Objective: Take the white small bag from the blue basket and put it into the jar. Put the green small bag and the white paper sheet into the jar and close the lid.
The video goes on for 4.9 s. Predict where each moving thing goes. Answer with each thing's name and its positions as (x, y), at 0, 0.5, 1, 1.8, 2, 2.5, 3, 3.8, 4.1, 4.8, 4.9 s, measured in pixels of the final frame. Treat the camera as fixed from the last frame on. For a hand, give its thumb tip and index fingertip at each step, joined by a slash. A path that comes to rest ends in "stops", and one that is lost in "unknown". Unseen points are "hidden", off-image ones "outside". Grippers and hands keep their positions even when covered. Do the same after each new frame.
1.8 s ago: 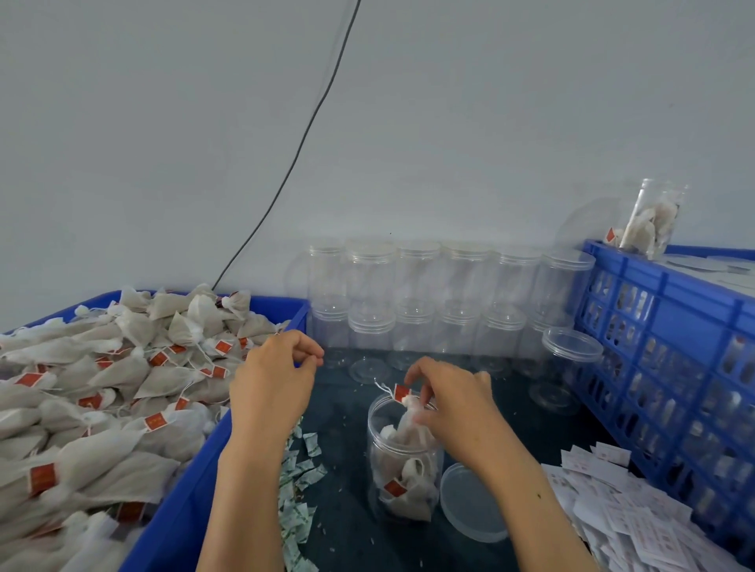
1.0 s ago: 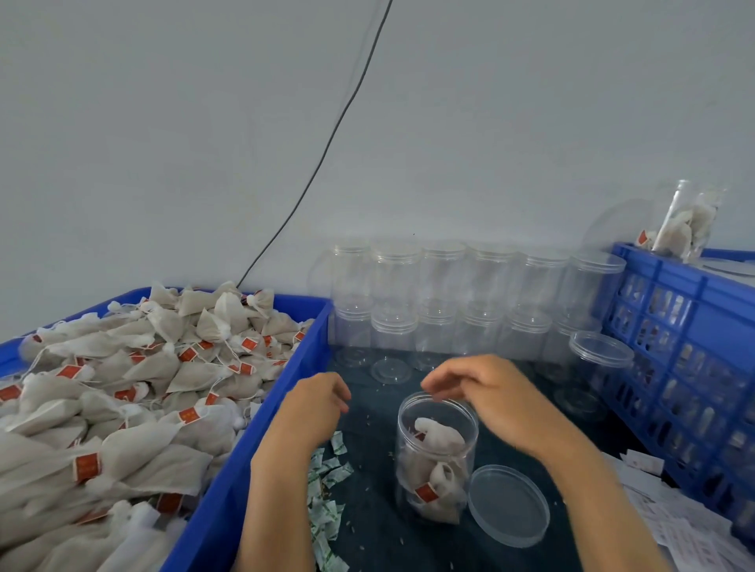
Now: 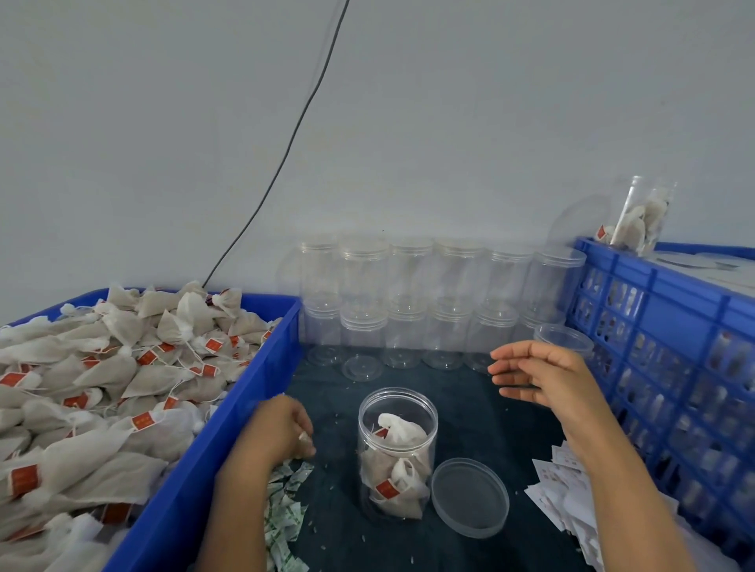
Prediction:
clear round lid: (470, 498) (470, 498) (470, 498) (470, 498) (470, 498) (470, 498) (470, 498) (460, 493) (467, 478) (413, 412) (405, 411)
small green packet: (303, 439) (402, 401) (419, 460) (420, 457) (420, 460) (417, 459) (417, 461) (416, 464) (420, 467) (414, 453) (413, 451)
white paper slip: hidden hidden hidden hidden (557, 461) (471, 383) (391, 437) (387, 444) (389, 441) (387, 444) (381, 444)
left hand: (316, 448)/(315, 431) (424, 382)/(424, 388) (404, 359)/(398, 353) (425, 478)/(374, 409) (428, 482)/(376, 414) (430, 486)/(373, 415) (435, 488)/(374, 414) (433, 491)/(377, 416) (433, 509)/(379, 411) (426, 503)/(378, 423) (423, 501)/(377, 418)
right hand: (518, 362)/(492, 360) (506, 366)/(482, 366) (557, 364)/(526, 356) (553, 453)/(557, 449) (561, 450)/(570, 462) (489, 373)/(488, 379) (392, 422)/(387, 428) (434, 534)/(447, 435) (440, 513)/(463, 401) (381, 436)/(386, 370) (369, 431)/(372, 369)

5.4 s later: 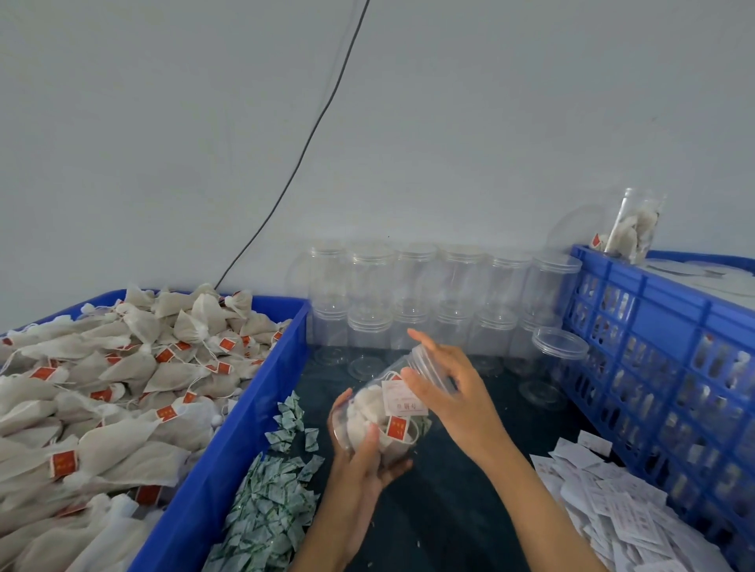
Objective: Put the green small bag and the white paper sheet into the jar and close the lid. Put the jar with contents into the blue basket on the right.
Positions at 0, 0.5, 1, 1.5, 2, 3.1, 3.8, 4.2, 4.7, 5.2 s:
clear plastic jar: (387, 408) (394, 422) (384, 415) (389, 420) (388, 423) (421, 395) (649, 216) (689, 227) (669, 238) (667, 241)
clear round lid: (433, 370) (427, 381) (422, 385) (437, 400) (427, 385) (460, 360) (668, 173) (708, 192) (686, 205) (693, 198)
white paper slip: (403, 397) (404, 403) (398, 404) (410, 415) (410, 418) (441, 385) (654, 194) (700, 206) hidden hidden
left hand: (395, 428)/(368, 388) (379, 408)/(414, 429) (370, 408)/(378, 399) (384, 423)/(370, 395) (374, 418)/(389, 413) (399, 401)/(381, 376) (591, 246)/(594, 206) (630, 274)/(644, 232) (652, 272)/(630, 254) (468, 312)/(481, 298)
right hand: (404, 372)/(406, 326) (403, 379)/(388, 343) (405, 384)/(395, 338) (419, 357)/(411, 351) (410, 370)/(406, 367) (413, 392)/(420, 369) (612, 195)/(676, 188) (660, 207)/(726, 196) (642, 261)/(676, 252) (551, 273)/(557, 255)

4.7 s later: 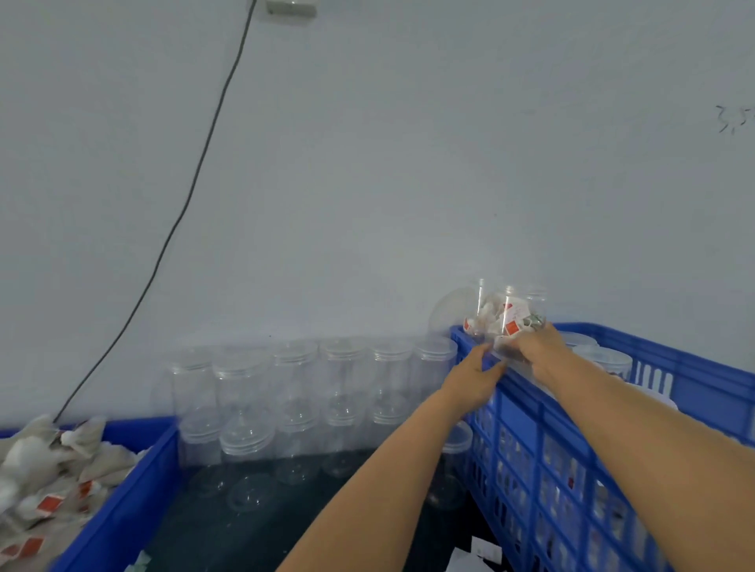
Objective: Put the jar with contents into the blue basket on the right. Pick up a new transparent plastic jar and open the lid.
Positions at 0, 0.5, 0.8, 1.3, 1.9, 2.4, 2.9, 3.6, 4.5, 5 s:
clear plastic jar: (244, 399) (244, 399) (244, 399) (244, 399) (244, 399) (244, 399) (249, 393) (239, 410) outside outside
clear round lid: (241, 363) (241, 363) (241, 363) (241, 363) (241, 363) (241, 363) (251, 364) (243, 377) outside outside
left hand: (503, 363)/(488, 343) (317, 442)/(331, 423) (157, 557)/(179, 530) outside outside (125, 477)/(125, 442) (204, 448)/(211, 414) (221, 446)/(207, 421) outside outside
right hand: (499, 348)/(527, 335) (402, 385)/(406, 365) (268, 517)/(264, 483) outside outside (216, 411)/(275, 391) (222, 418)/(278, 399) (212, 438)/(262, 413) outside/(238, 563) outside/(194, 561)

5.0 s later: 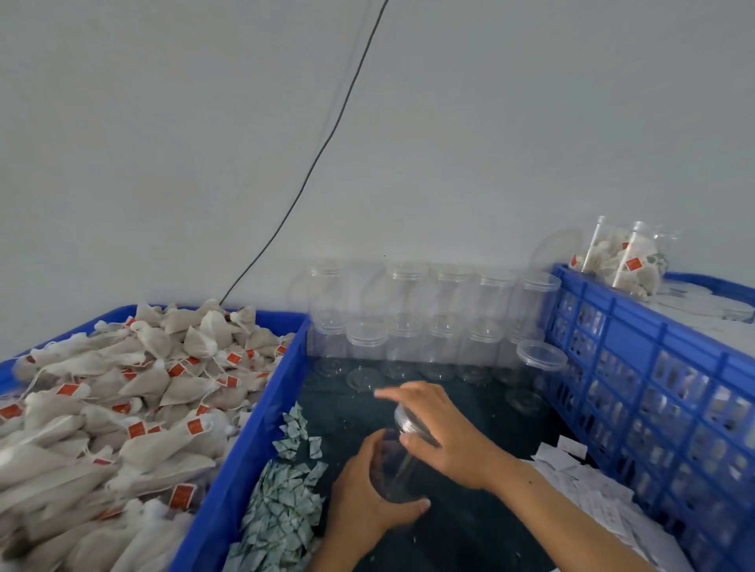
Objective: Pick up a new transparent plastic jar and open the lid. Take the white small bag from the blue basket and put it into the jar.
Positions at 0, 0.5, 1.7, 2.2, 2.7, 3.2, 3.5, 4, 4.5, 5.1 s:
clear plastic jar: (399, 461) (406, 463) (421, 476) (395, 457) (397, 462) (391, 454) stops
clear round lid: (413, 422) (420, 423) (440, 423) (453, 405) (445, 460) (443, 472) stops
bunch of white tea bags: hidden hidden hidden hidden hidden hidden hidden hidden (139, 385) (123, 354)
left hand: (434, 511)/(399, 433) (432, 514)/(399, 439) (424, 511)/(409, 453) (405, 488)/(391, 439) (422, 508)/(381, 438) (359, 446)/(340, 396) (275, 384)/(267, 358) (178, 483)/(180, 442) (153, 401)/(134, 389) (157, 360)/(139, 347)
right hand: (394, 430)/(376, 394) (385, 435)/(403, 393) (434, 440)/(407, 393) (458, 390)/(436, 373) (460, 460)/(457, 456) (444, 408)/(432, 372) (324, 367)/(302, 338) (228, 397)/(225, 371) (219, 390)/(203, 381) (147, 393)/(152, 371)

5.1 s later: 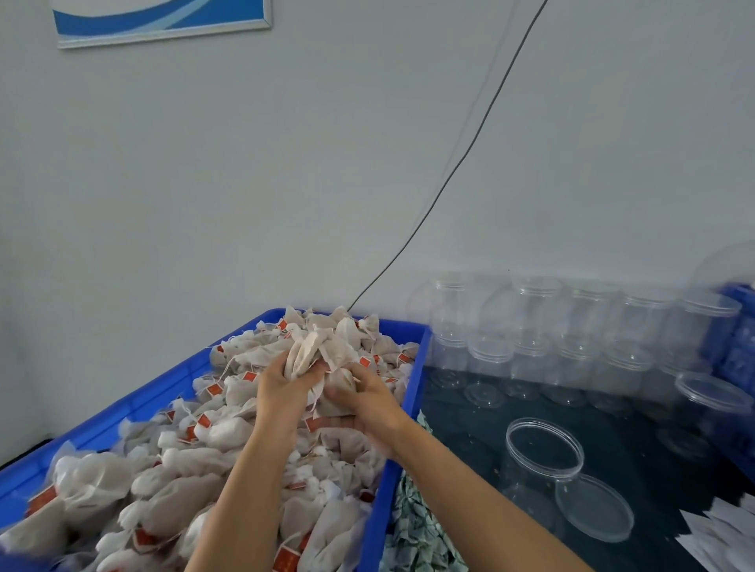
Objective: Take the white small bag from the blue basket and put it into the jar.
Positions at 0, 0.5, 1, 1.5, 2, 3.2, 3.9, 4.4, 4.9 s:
bunch of white tea bags: (304, 353) (278, 355) (306, 377) (351, 371) (440, 382) (512, 414) (495, 375) (481, 376) (543, 410)
white tea bag with red tag: (341, 380) (336, 405) (345, 403) (474, 358) (555, 418) (586, 498) stops
white tea bag with red tag: hidden hidden hidden hidden hidden (556, 409) (542, 498) stops
white tea bags with red tag: hidden hidden hidden hidden hidden hidden (533, 410) (559, 391) (598, 389)
left hand: (327, 360)/(315, 348) (305, 354)/(289, 349) (296, 389)/(284, 369) (325, 374)/(338, 359) (410, 386)/(433, 374) (495, 406)/(509, 390) (518, 398)/(523, 396) (504, 378)/(501, 370) (566, 411)/(554, 401)
right hand: (322, 388)/(321, 369) (317, 394)/(322, 382) (337, 383)/(342, 382) (472, 328)/(475, 325) (549, 386)/(550, 388) (548, 384)/(551, 390) (499, 420)/(492, 408) (541, 395)/(518, 389) (590, 375)/(547, 379)

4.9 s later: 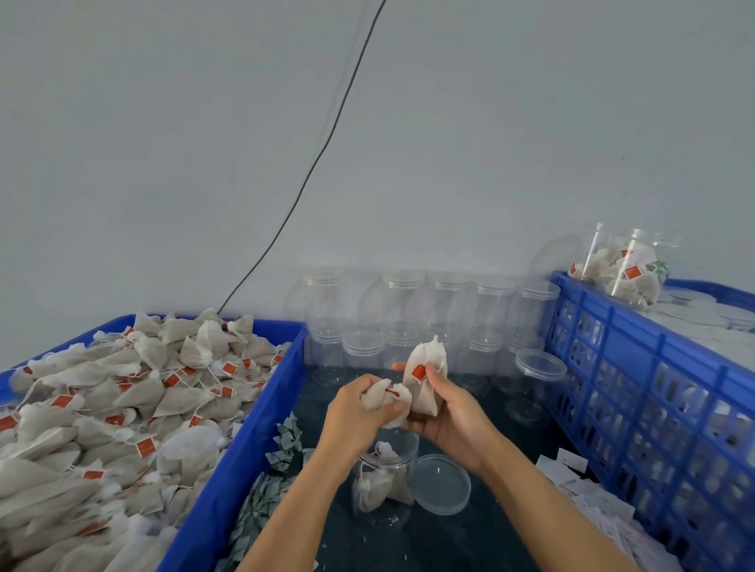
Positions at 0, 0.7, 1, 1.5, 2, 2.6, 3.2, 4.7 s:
bunch of white tea bags: (385, 400) (372, 401) (357, 398) (369, 378) (372, 405) (346, 382) (380, 430) (381, 457)
white tea bags with red tag: (425, 375) (440, 376) (440, 380) (398, 399) (390, 438) (377, 447) hidden hidden
left hand: (405, 399)/(394, 390) (384, 409)/(376, 397) (378, 402)/(365, 399) (396, 368)/(393, 368) (392, 404)/(389, 408) (345, 376)/(355, 366) (311, 409)/(326, 395) (307, 476)/(313, 472)
right hand: (424, 362)/(390, 369) (437, 359)/(416, 359) (435, 362)/(417, 363) (395, 378)/(375, 380) (400, 396)/(397, 401) (392, 390)/(374, 377) (375, 428)/(377, 417) (458, 504)/(430, 487)

